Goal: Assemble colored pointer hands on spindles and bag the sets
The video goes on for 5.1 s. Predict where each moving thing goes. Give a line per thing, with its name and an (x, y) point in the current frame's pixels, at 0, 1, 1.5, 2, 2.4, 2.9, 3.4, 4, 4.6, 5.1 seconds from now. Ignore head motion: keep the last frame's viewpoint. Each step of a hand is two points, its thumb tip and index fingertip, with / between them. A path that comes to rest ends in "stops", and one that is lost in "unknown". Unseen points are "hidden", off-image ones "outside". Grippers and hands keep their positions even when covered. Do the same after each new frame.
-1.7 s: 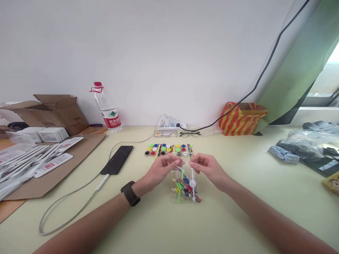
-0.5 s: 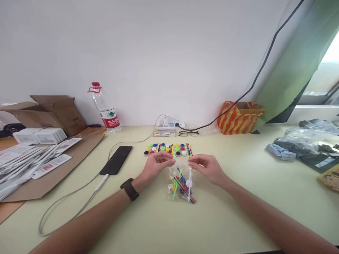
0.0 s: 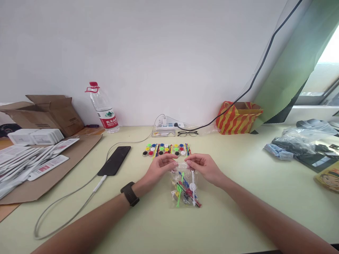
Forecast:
clear plastic bag of colored spinners: (184, 188) (183, 189) (182, 190) (184, 187) (184, 187) (185, 182) (182, 181) (182, 178) (185, 189) (189, 199)
left hand: (179, 165)/(179, 160) (179, 165)/(179, 168) (180, 166)/(180, 168) (178, 165)/(179, 164) (179, 167)/(179, 163) (179, 165)/(178, 164) (178, 165)/(177, 162) (176, 164)/(177, 163) (184, 171)/(184, 173) (182, 178)/(178, 182)
right hand: (187, 163)/(185, 163) (185, 167)/(183, 165) (186, 166)/(185, 170) (189, 165)/(184, 163) (190, 164)/(185, 163) (190, 162)/(186, 161) (188, 165)/(186, 160) (193, 164)/(187, 164) (187, 170)/(186, 175) (189, 183)/(197, 187)

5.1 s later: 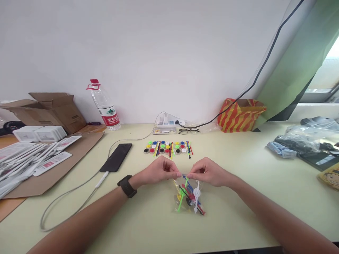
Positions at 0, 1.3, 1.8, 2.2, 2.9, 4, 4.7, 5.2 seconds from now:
clear plastic bag of colored spinners: (189, 195) hidden (242, 143) stops
red pointer arrow: (191, 149) (191, 149) (191, 149) (192, 147) (194, 143) (188, 143) (189, 154) (186, 164)
red round spindle base: (182, 147) (182, 147) (182, 147) (182, 147) (182, 147) (182, 147) (185, 158) (183, 175)
black pointer arrow: (189, 150) (189, 150) (189, 150) (186, 150) (193, 150) hidden hidden (196, 147)
left hand: (181, 176)/(178, 179) (180, 170)/(175, 175) (179, 173)/(176, 175) (179, 172)/(176, 175) (179, 172)/(175, 176) (180, 172)/(176, 175) (180, 176)/(178, 165) (184, 178)/(183, 171)

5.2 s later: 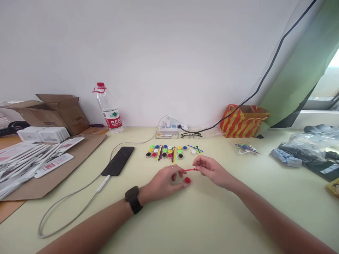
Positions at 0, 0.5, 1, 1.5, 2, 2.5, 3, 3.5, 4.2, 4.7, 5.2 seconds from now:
red pointer arrow: (191, 170) (183, 175) stops
white pointer arrow: hidden hidden hidden hidden hidden hidden hidden hidden (200, 157) (209, 157) (211, 158)
black pointer arrow: (199, 150) (199, 150) (199, 150) (199, 150) (199, 150) (199, 150) (205, 155) stops
green pointer arrow: (197, 150) (197, 150) (197, 150) (197, 150) (197, 150) (197, 150) (204, 152) hidden hidden hidden (205, 153)
left hand: (189, 184)/(188, 177) (187, 182)/(188, 176) (185, 178)/(184, 179) (186, 184)/(186, 170) (175, 162)/(174, 163) (172, 163)/(163, 170) stops
right hand: (197, 168)/(195, 169) (186, 175)/(189, 173) (187, 173)/(190, 171) (193, 167)/(193, 165) (206, 152)/(206, 160) (204, 160)/(198, 153) (204, 160)/(202, 156) (205, 159)/(202, 156) (206, 159)/(203, 157) (209, 156)/(208, 155) (208, 154)/(206, 155)

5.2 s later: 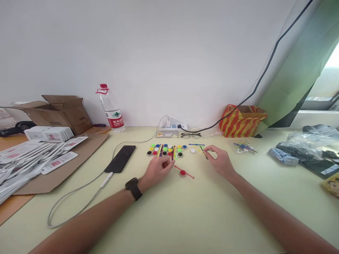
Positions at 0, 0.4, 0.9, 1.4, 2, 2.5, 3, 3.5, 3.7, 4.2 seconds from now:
red pointer arrow: (183, 172) (183, 172) (183, 172) (191, 178) (191, 178) (197, 172) (228, 166) stops
red round spindle base: (183, 174) (183, 174) (183, 174) (191, 180) (191, 180) (203, 173) (227, 167) stops
white pointer arrow: (209, 156) (207, 154) (206, 152) (199, 148) (187, 167) (196, 173) (200, 162) (184, 169) stops
white round spindle base: (193, 150) (193, 150) (193, 150) (193, 150) (179, 170) (179, 170) (183, 172) stops
left hand: (173, 162)/(164, 169) (174, 162)/(164, 169) (175, 162)/(167, 170) (188, 184)/(192, 176) (182, 173)/(184, 169) (181, 172)/(182, 166) (184, 175)/(184, 166) (184, 173)/(184, 168) (181, 171)/(184, 171) (179, 173)/(183, 174)
right hand: (206, 152)/(204, 153) (205, 151)/(204, 151) (205, 150)/(202, 149) (204, 152)/(200, 153) (196, 165)/(191, 168) (202, 174)/(203, 176) (199, 166)/(200, 168) (188, 170)/(189, 174) (188, 169)/(186, 168) (190, 171)/(189, 173)

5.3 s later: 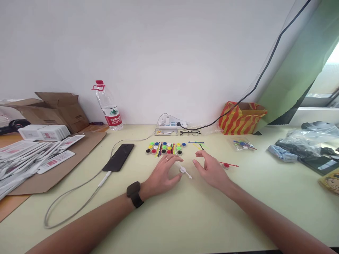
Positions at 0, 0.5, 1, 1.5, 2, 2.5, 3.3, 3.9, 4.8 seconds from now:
black pointer arrow: (202, 147) (202, 147) (202, 147) (202, 147) (202, 147) (202, 147) (202, 147) (205, 151) (192, 150)
yellow pointer arrow: hidden hidden hidden hidden (198, 152) (198, 152) (198, 152) (201, 155) (204, 157)
left hand: (180, 175)/(185, 163) (182, 171)/(187, 166) (184, 176)/(188, 170) (175, 161)/(179, 157) (170, 154)/(173, 155) (176, 159)/(177, 158) stops
right hand: (195, 162)/(195, 157) (193, 166)/(192, 164) (191, 169)/(187, 166) (202, 151)/(201, 158) (201, 160)/(198, 157) (201, 161)/(198, 162) (202, 160)/(199, 157) (203, 157)/(201, 154) (202, 154)/(196, 156)

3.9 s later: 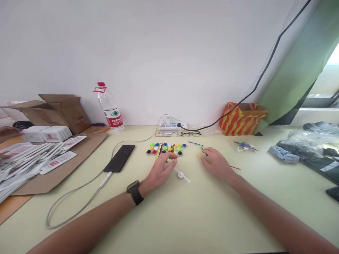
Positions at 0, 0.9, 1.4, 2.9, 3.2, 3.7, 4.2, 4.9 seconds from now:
white pointer arrow: (181, 174) (181, 174) (192, 175) (215, 159) stops
black pointer arrow: (204, 152) (190, 151) (190, 146) (189, 170) (186, 169) (181, 172) (185, 169) (185, 166)
black round spindle base: (180, 153) (180, 153) (180, 153) (182, 172) (182, 170) (183, 171) (183, 171) (183, 165)
left hand: (176, 160)/(178, 160) (176, 161)/(178, 161) (188, 187)/(194, 176) (184, 177)/(185, 165) (183, 175)/(182, 172) (187, 176)/(189, 172) (186, 174)/(188, 173) (183, 168)/(183, 163)
right hand: (203, 158)/(201, 154) (202, 155)/(196, 157) (200, 156)/(194, 153) (199, 171)/(204, 175) (194, 172)/(198, 177) (189, 177)/(190, 182) (192, 173)/(186, 174) (196, 168)/(190, 155)

